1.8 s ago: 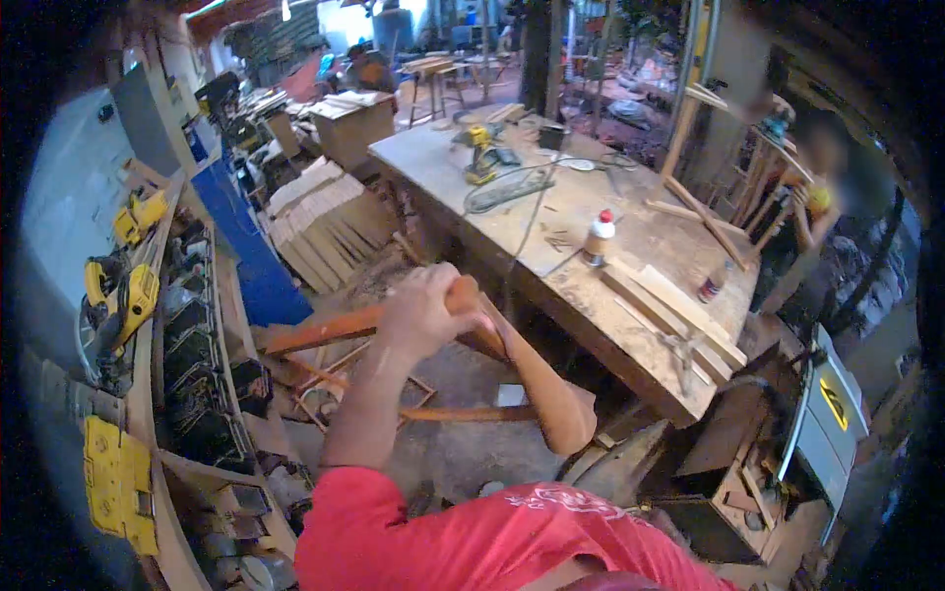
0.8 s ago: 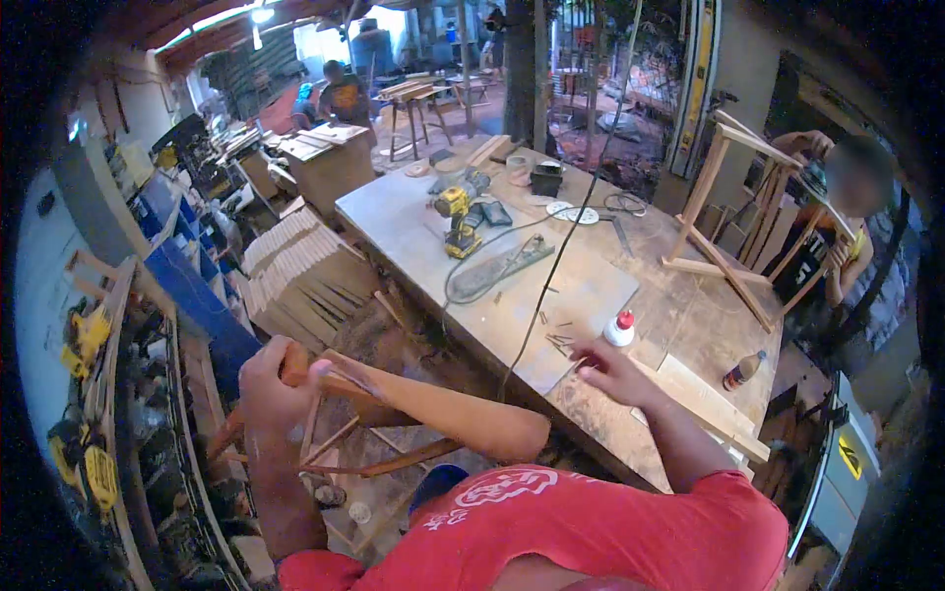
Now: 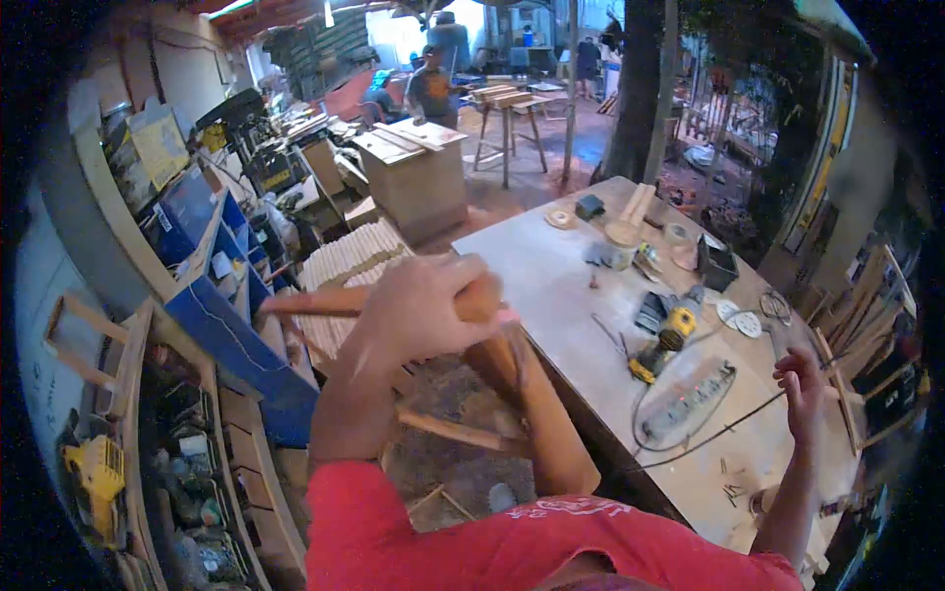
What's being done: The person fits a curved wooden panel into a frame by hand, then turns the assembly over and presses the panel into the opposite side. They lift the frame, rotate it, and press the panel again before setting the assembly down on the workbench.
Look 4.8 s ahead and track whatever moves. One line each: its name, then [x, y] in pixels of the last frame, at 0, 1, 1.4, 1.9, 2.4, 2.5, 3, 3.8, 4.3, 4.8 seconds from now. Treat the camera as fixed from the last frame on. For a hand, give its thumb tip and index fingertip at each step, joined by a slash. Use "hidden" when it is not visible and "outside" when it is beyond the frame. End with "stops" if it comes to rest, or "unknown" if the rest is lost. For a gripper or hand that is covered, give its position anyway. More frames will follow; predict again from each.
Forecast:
wooden chair frame with curved panel: [517, 377] [558, 210] [548, 215] [584, 223] [596, 227] [598, 230] [588, 236] [593, 237] [609, 223] [582, 207]
left hand: [511, 319]/[476, 284] [617, 158]/[622, 134] [573, 149]/[597, 134] [588, 97]/[594, 108] [588, 98]/[587, 103] [588, 98]/[587, 103] [590, 93]/[583, 105] [596, 97]/[590, 105] [600, 103]/[609, 107] [608, 95]/[597, 103]
right hand: [792, 369]/[792, 350] [678, 243]/[685, 231] [572, 225]/[621, 219] [746, 258]/[781, 261] [806, 293]/[842, 304] [812, 301]/[845, 315] [768, 353]/[780, 372] [811, 348]/[831, 351] [808, 248]/[814, 257] [597, 120]/[610, 103]

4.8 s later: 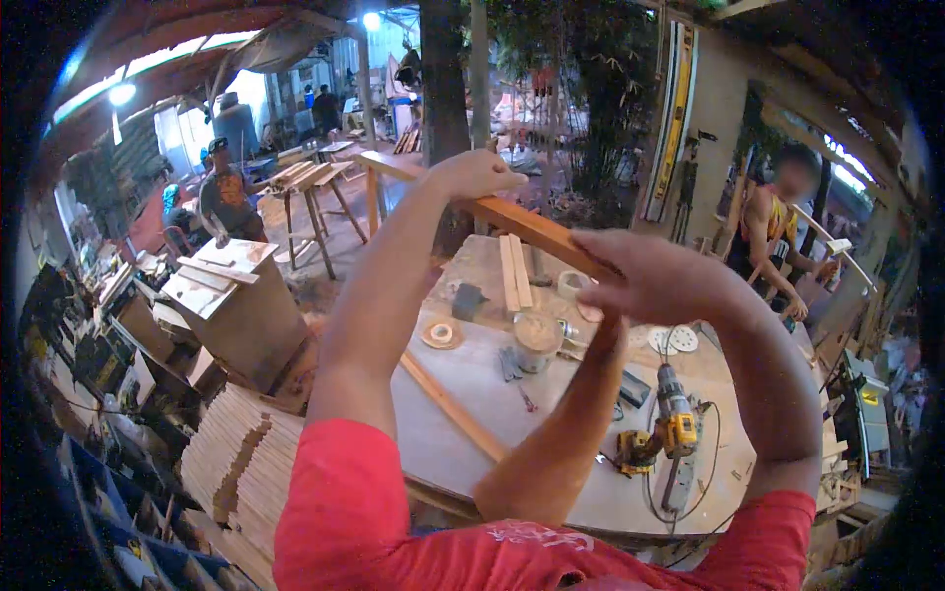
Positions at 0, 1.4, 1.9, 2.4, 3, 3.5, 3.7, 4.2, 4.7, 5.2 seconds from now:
wooden chair frame with curved panel: [576, 414] [550, 425] [554, 431] [519, 390] [517, 377] [515, 370] [515, 364] [551, 414] [548, 411] [544, 405]
left hand: [521, 178]/[491, 190] [379, 148]/[369, 138] [380, 144]/[369, 131] unknown
right hand: [595, 283]/[587, 225] [502, 279]/[537, 239] [507, 276]/[543, 251] [510, 276]/[542, 248] [508, 272]/[540, 238] stops

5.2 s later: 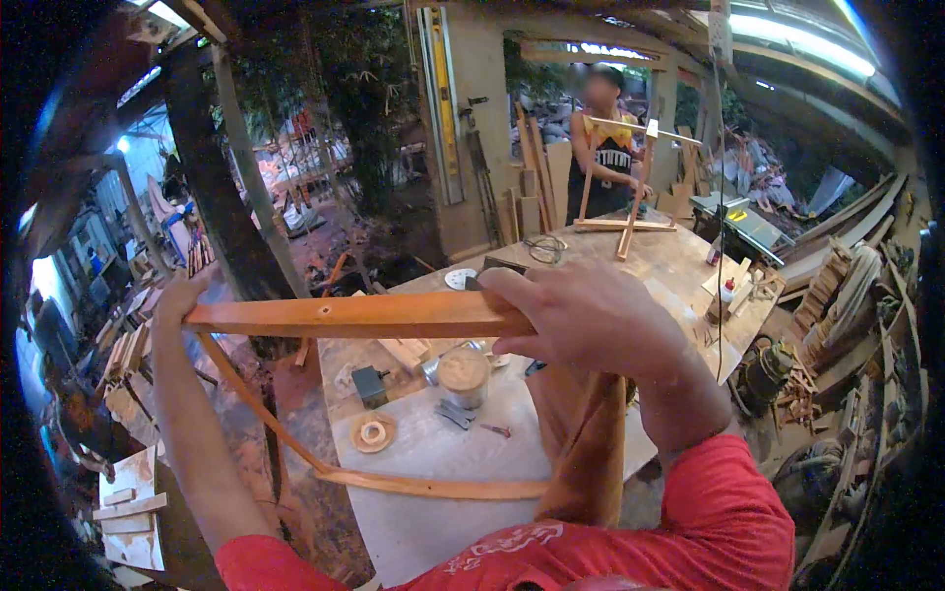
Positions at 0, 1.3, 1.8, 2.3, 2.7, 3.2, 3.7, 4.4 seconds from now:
wooden chair frame with curved panel: [576, 428] [543, 436] [557, 429] [566, 427] [581, 428] [579, 429] [578, 429] [538, 439]
right hand: [510, 346]/[508, 293] [512, 348]/[488, 280] [512, 345]/[492, 272] [502, 345]/[498, 286] [507, 348]/[518, 300] [508, 346]/[507, 288] [506, 347]/[503, 287] [519, 336]/[485, 276]

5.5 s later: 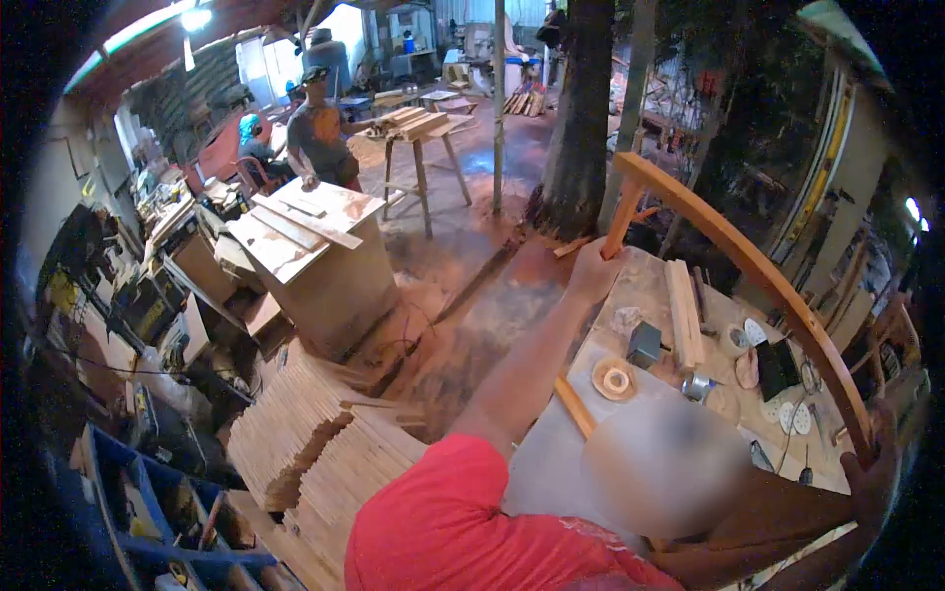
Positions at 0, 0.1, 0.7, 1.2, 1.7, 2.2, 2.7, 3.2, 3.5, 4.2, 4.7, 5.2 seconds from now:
wooden chair frame with curved panel: [768, 510] [770, 504] [771, 510] [761, 513] [747, 534] [757, 555] outside hidden hidden hidden hidden hidden
left hand: [630, 251]/[618, 260] [629, 251]/[618, 260] [627, 252]/[588, 207] [627, 250]/[591, 205] [623, 257]/[606, 226] [451, 458]/[431, 436] unknown
right hand: [860, 471]/[883, 406] [856, 476]/[882, 411] [845, 477]/[878, 410] [848, 475]/[880, 407] [850, 481]/[875, 414] [861, 491]/[881, 419] unknown

